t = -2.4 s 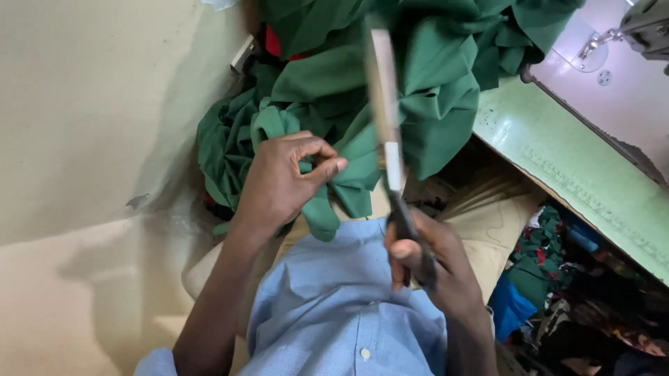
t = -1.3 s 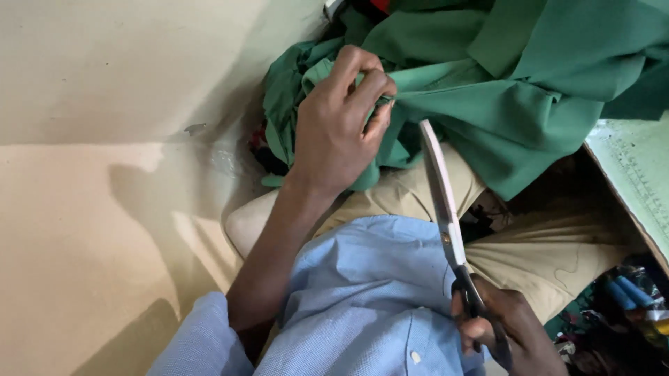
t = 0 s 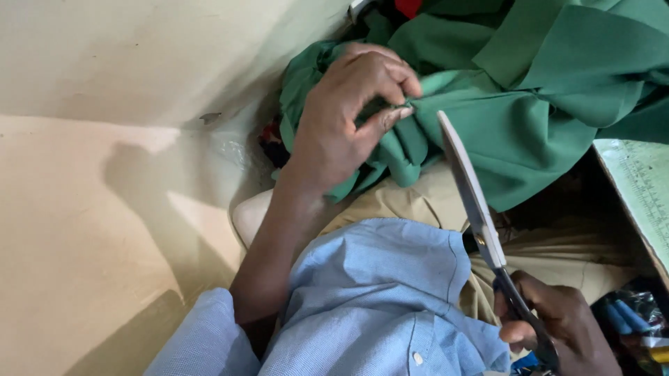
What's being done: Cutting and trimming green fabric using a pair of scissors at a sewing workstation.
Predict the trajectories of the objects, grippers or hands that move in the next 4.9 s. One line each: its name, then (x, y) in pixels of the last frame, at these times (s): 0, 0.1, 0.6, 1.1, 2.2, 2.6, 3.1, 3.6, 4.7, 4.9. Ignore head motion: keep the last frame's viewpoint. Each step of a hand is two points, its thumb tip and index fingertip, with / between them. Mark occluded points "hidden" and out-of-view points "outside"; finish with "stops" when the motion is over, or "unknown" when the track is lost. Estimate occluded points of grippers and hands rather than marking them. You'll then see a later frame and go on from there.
black-handled tailor's scissors: (485, 238) (492, 242) (499, 243) (489, 247) (477, 229) (463, 239) (458, 218) (483, 214) (506, 253) (489, 246)
green fabric garment: (465, 94) (463, 96) (519, 100) (512, 101) (514, 107) (483, 107) (469, 99) (457, 90) (539, 109) (531, 105)
left hand: (409, 107)/(396, 106) (414, 113)/(404, 105) (445, 121)/(482, 114) (476, 112)/(475, 121) (465, 98)/(493, 95) (436, 111)/(440, 98) (406, 102)/(423, 105) (426, 92)/(415, 110) (518, 147)/(526, 113) (501, 123)/(512, 109)
right hand: (495, 317)/(503, 329) (504, 319)/(498, 330) (502, 321)/(478, 323) (531, 343)/(468, 328) (466, 300)/(459, 307) (467, 309)/(457, 320) (471, 302)/(457, 295) (483, 301)/(496, 294) (516, 330)/(464, 320) (508, 328)/(456, 319)

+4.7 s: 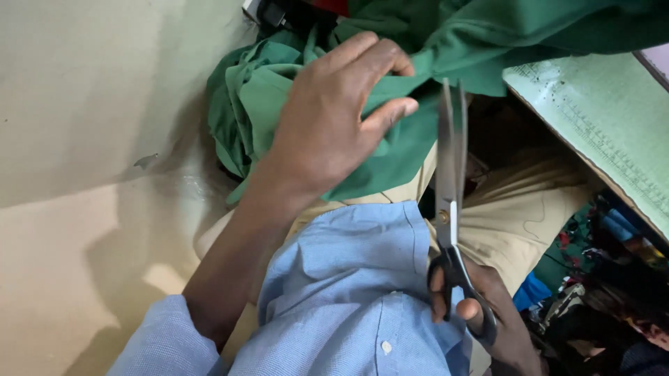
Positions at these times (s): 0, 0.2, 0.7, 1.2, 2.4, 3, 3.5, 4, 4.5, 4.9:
black-handled tailor's scissors: (447, 216) (427, 215) (424, 213) (428, 218) (436, 125) (363, 233) (389, 212) (408, 200) (430, 206) (448, 206)
green fabric garment: (418, 68) (417, 64) (398, 60) (396, 65) (403, 64) (373, 84) (353, 78) (336, 84) (334, 89) (386, 88)
left hand: (417, 111)/(404, 76) (399, 90)/(399, 74) (387, 74)/(381, 96) (382, 75)/(380, 66) (384, 84)/(385, 79) (357, 104)/(339, 95) (327, 102)/(308, 98) (305, 97)/(302, 103) (315, 95)/(292, 107) (356, 96)/(344, 97)
right hand: (465, 295)/(430, 292) (454, 296)/(420, 295) (442, 297)/(419, 294) (446, 294)/(438, 302) (447, 229)/(430, 240) (384, 316)/(399, 307) (405, 298)/(406, 286) (420, 287)/(431, 275) (444, 287)/(464, 285) (457, 281)/(447, 286)

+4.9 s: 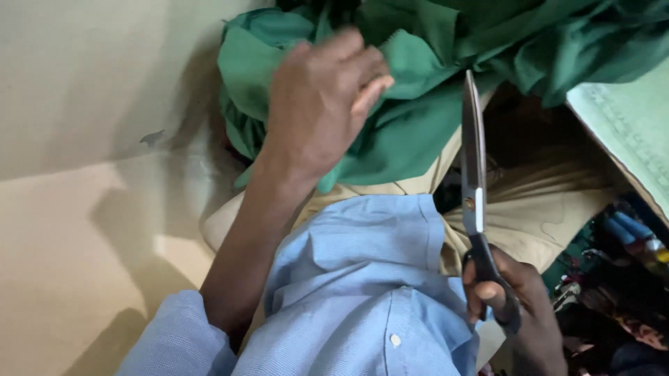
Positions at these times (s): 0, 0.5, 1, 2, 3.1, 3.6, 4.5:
black-handled tailor's scissors: (474, 203) (456, 216) (442, 220) (443, 228) (512, 201) (559, 116) (429, 182)
green fabric garment: (423, 73) (446, 65) (432, 55) (422, 56) (397, 77) (394, 87) (352, 82)
left hand: (389, 81)/(377, 80) (445, 97)/(431, 68) (429, 75)/(411, 102) (394, 79)/(392, 77) (327, 135)/(318, 115) (313, 106)/(321, 112) (290, 99)/(298, 91)
right hand: (480, 281)/(465, 284) (492, 302)/(440, 293) (484, 315)/(433, 298) (460, 314)/(437, 311) (503, 300)/(472, 280) (518, 172)/(523, 180) (454, 238)/(443, 269)

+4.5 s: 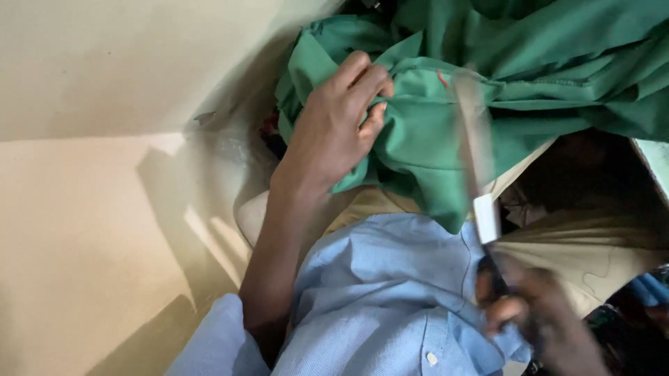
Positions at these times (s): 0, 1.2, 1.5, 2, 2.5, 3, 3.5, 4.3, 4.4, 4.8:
black-handled tailor's scissors: (483, 209) (486, 218) (512, 228) (480, 258) (462, 242) (467, 237) (465, 244) (470, 222) (470, 216) (489, 211)
green fabric garment: (439, 99) (443, 96) (467, 99) (490, 104) (488, 92) (480, 84) (480, 88) (476, 83) (480, 84) (482, 81)
left hand: (370, 105)/(383, 99) (393, 82)/(385, 96) (424, 149)/(415, 131) (450, 122)/(454, 120) (447, 111)/(446, 111) (446, 105)/(441, 120) (451, 106)/(450, 94) (421, 85)/(424, 93) (425, 85)/(431, 97) (421, 77)/(425, 109)
right hand: (503, 270)/(483, 298) (494, 302)/(512, 299) (512, 308)/(509, 319) (499, 345)/(472, 338) (501, 334)/(451, 322) (468, 327)/(467, 320) (472, 324)/(463, 328) (484, 297)/(475, 302) (485, 301)/(469, 293) (497, 299)/(496, 286)

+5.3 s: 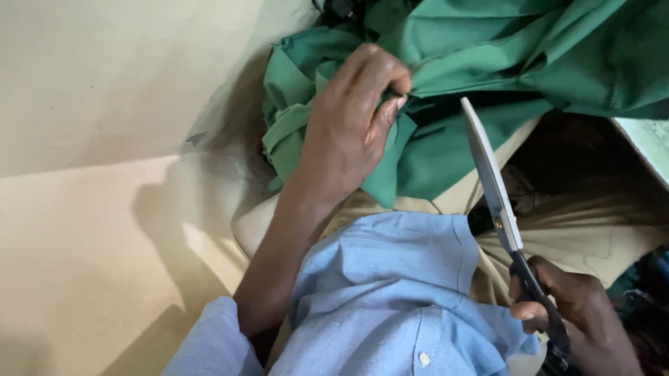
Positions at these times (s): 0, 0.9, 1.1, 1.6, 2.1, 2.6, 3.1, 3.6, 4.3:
black-handled tailor's scissors: (504, 222) (502, 246) (491, 237) (483, 233) (505, 243) (603, 260) (628, 251) outside (588, 158)
green fabric garment: (439, 79) (504, 81) (502, 78) (486, 69) (507, 74) (533, 45) (497, 104) (483, 77) (420, 92)
left hand: (392, 94)/(398, 97) (482, 104)/(479, 96) (472, 104)/(478, 91) (480, 91)/(471, 108) (480, 77)/(471, 81) (483, 81)/(475, 75) (393, 129)/(407, 110) (382, 134)/(370, 121) (358, 103)/(353, 101)
right hand: (510, 301)/(514, 305) (530, 337)/(475, 321) (527, 327)/(474, 320) (492, 322)/(478, 317) (507, 320)/(503, 330) (587, 349)/(537, 328) (598, 339)/(553, 326) outside/(665, 148) (580, 261)/(575, 267)

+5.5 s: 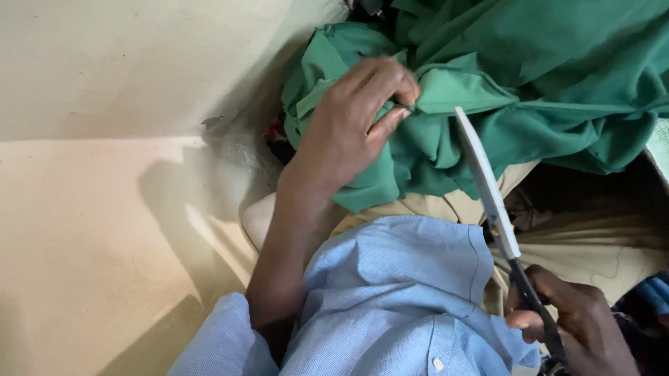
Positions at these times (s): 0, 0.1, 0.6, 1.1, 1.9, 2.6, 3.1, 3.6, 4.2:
black-handled tailor's scissors: (502, 230) (514, 232) (499, 247) (493, 254) (481, 260) (511, 247) (509, 228) (521, 228) (530, 230)
green fabric garment: (455, 89) (462, 94) (499, 100) (513, 97) (511, 99) (509, 102) (494, 82) (484, 83) (444, 84)
left hand: (400, 113)/(404, 107) (401, 135)/(403, 117) (443, 100)/(471, 92) (494, 120)/(500, 126) (474, 132)/(492, 117) (486, 124)/(499, 112) (447, 87)/(458, 118) (455, 96)/(447, 109) (523, 80)/(550, 74)
right hand: (507, 312)/(518, 318) (516, 312)/(524, 325) (515, 325)/(471, 325) (514, 344)/(466, 334) (482, 334)/(470, 343) (524, 328)/(484, 328) (510, 315)/(515, 300) (532, 304)/(540, 307) (535, 308)/(491, 304)

